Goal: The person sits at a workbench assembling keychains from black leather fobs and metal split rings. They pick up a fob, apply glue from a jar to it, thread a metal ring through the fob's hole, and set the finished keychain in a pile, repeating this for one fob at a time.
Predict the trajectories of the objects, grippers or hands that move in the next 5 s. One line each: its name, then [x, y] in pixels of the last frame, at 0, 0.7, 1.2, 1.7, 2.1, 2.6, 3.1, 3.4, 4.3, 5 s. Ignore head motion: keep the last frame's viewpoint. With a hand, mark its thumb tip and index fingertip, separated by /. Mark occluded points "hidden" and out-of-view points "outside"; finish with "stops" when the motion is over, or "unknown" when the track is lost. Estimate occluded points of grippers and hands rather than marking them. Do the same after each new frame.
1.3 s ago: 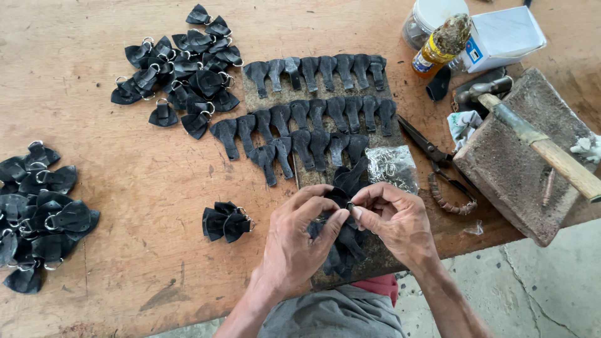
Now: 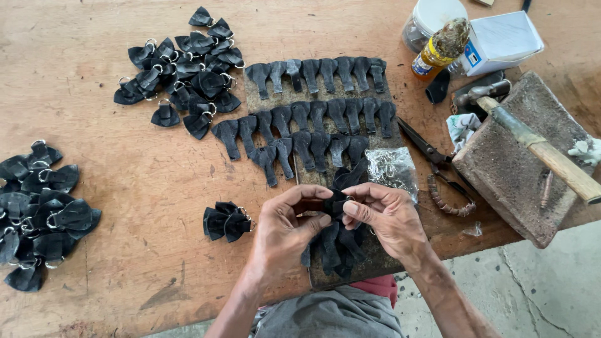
black leather fob: [336, 204] [335, 199] [339, 197] [337, 197] [335, 197] [334, 201] [339, 203] [333, 203] [330, 208] [306, 232]
left hand: [329, 221]/[331, 194] [330, 215]/[328, 189] [300, 185]/[305, 174] [314, 190]/[327, 187] [333, 202]/[334, 195] [332, 210]/[335, 201] [333, 212]/[332, 202] [329, 211]/[328, 203] [321, 213]/[325, 209] [309, 246]/[308, 228]
right hand: [350, 207]/[343, 193] [350, 200]/[345, 191] [354, 194]/[350, 184] [351, 196]/[347, 188] [350, 198]/[346, 188] [347, 207]/[343, 199] [351, 213]/[357, 211] [351, 212]/[349, 204] [336, 215]/[332, 214] [322, 234]/[319, 222]

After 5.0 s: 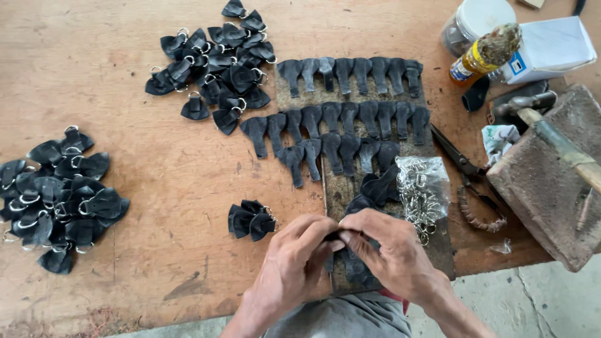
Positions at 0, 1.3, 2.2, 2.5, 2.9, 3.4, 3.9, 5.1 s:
black leather fob: [332, 236] [262, 228] stops
black leather fob: hidden [361, 210] [339, 205] [330, 208] [331, 207] [337, 208] [340, 211] [349, 206]
metal ring: hidden hidden [378, 208] [369, 223] [367, 225] [383, 210] [371, 212] [360, 212]
left hand: [331, 248]/[332, 231] [357, 216]/[356, 201] [332, 198]/[332, 193] [336, 209]/[341, 200] [335, 208]/[332, 199] [338, 208]/[337, 198] [345, 214]/[342, 202] [358, 221]/[359, 209]
right hand: [344, 236]/[341, 224] [407, 252]/[405, 242] [379, 219]/[383, 214] [371, 229]/[374, 221] [367, 234]/[367, 225] [390, 211]/[391, 200] [371, 226]/[372, 206] [371, 219]/[373, 204]

